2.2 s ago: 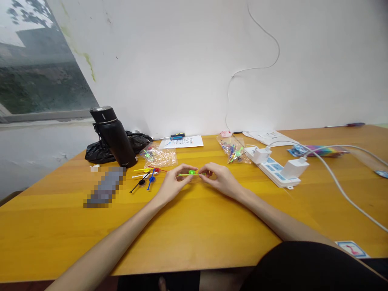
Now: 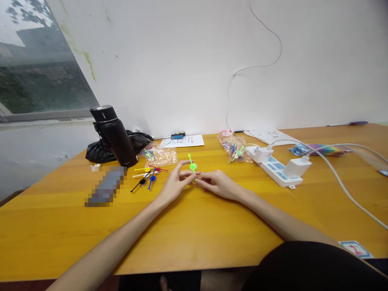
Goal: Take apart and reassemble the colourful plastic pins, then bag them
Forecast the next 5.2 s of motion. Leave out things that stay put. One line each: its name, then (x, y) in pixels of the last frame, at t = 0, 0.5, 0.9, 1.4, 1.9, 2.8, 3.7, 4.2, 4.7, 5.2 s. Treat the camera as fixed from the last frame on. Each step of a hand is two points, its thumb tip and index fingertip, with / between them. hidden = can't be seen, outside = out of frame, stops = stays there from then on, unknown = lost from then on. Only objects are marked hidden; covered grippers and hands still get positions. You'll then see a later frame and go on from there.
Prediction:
green plastic pin: (193, 167) (188, 163) (187, 159) (185, 156) (173, 146) (141, 189) stops
left hand: (197, 175)/(194, 163) (192, 170)/(190, 168) (191, 166)/(190, 167) (190, 167)/(190, 165) (173, 153)/(175, 156) (141, 198)/(138, 195) (196, 174)/(194, 177) (195, 177)/(197, 174) (189, 173)/(186, 161) (186, 170)/(183, 163)
right hand: (198, 183)/(199, 188) (198, 184)/(199, 188) (198, 184)/(199, 188) (198, 184)/(199, 188) (199, 185)/(200, 189) (200, 184)/(201, 188) (210, 174)/(205, 175) stops

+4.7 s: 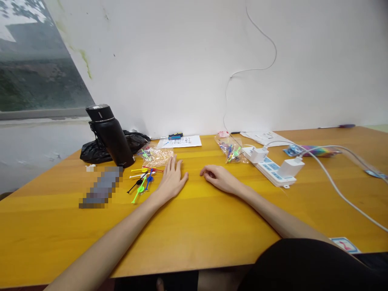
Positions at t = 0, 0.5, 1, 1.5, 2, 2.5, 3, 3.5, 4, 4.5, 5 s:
clear plastic bag: (161, 157) (162, 156) (175, 157) (191, 156) (190, 159) (191, 160) (193, 162) (193, 168) stops
left hand: (187, 173)/(183, 162) (184, 170)/(181, 164) (190, 175)/(192, 166) (195, 176)/(206, 163) (193, 174)/(203, 160) (194, 175)/(205, 161) (194, 176)/(206, 163) (189, 175)/(195, 164) (185, 171)/(186, 170) (193, 181)/(193, 156) (186, 175)/(186, 160)
right hand: (206, 175)/(201, 177) (206, 175)/(201, 177) (207, 173)/(202, 174) (209, 166)/(206, 157) (209, 166)/(205, 165) (209, 164)/(205, 163) (207, 167)/(204, 168) (205, 173)/(203, 174) (204, 174)/(205, 175) (204, 175)/(205, 176) (204, 176)/(200, 175)

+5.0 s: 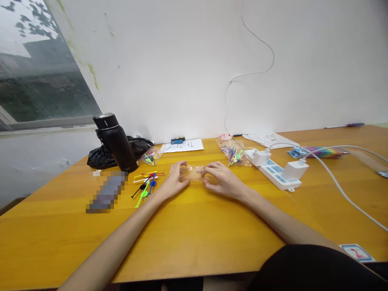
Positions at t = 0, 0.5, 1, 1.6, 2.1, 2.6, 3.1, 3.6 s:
clear plastic bag: (193, 173) (192, 173) (190, 174) (190, 180) (192, 183) (193, 176) stops
left hand: (188, 179)/(188, 164) (189, 179)/(188, 163) (190, 182)/(191, 162) (194, 190)/(199, 168) (196, 195)/(200, 172) (192, 185)/(193, 166) (191, 182)/(191, 165) (193, 183)/(194, 165)
right hand: (206, 180)/(202, 179) (207, 184)/(195, 181) (206, 186)/(192, 183) (205, 189)/(190, 187) (202, 193)/(191, 194) (204, 184)/(202, 185) (208, 177)/(204, 178) (207, 176)/(209, 180)

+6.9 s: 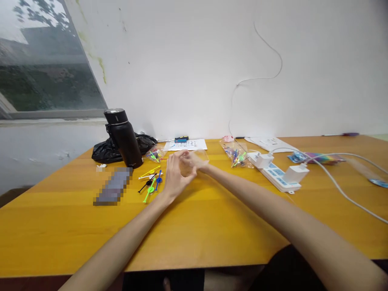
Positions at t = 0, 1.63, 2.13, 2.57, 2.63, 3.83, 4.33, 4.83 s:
green plastic pin: (151, 189) (151, 189) (151, 189) (151, 189) (151, 189) (151, 189) (157, 177) (164, 162)
clear plastic bag: (189, 166) hidden (196, 163) hidden hidden hidden (197, 164) hidden
blue plastic pin: (159, 180) (159, 180) (156, 187) hidden hidden hidden (193, 173) hidden

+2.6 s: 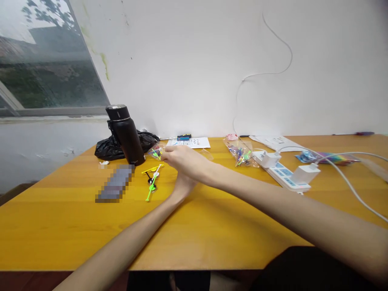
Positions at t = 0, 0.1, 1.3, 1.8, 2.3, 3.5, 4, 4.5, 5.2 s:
green plastic pin: (152, 188) (152, 188) (152, 188) (157, 175) (165, 160) hidden (191, 170) (191, 174) (192, 174)
clear plastic bag: hidden hidden hidden (200, 162) hidden hidden (201, 161) (195, 169) (198, 165)
black plastic pin: (151, 181) (151, 181) (151, 181) (151, 181) (151, 181) (151, 181) (146, 181) (168, 165) (194, 165)
right hand: (175, 161)/(167, 160) (176, 155)/(169, 157) (180, 174)/(173, 180) (143, 196)/(143, 193) (168, 157)/(167, 161) (175, 172)/(173, 176) (156, 184)/(149, 183) (179, 158)/(175, 160) (203, 155)/(200, 158)

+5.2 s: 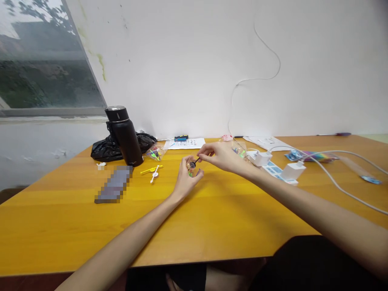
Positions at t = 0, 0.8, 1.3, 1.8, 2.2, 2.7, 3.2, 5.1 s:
white plastic pin: (155, 175) (155, 175) (154, 174) (175, 145) (204, 148) (203, 153) (198, 169) (198, 171)
yellow plastic pin: (152, 170) (152, 170) (152, 170) (152, 170) (152, 170) (152, 170) (152, 170) (186, 153)
right hand: (202, 155)/(198, 157) (168, 177)/(160, 178) (158, 179)/(156, 177) (169, 143)/(170, 149) (206, 146)/(201, 147) (208, 150)/(204, 153) (207, 164)/(199, 168) (189, 143)/(185, 143)

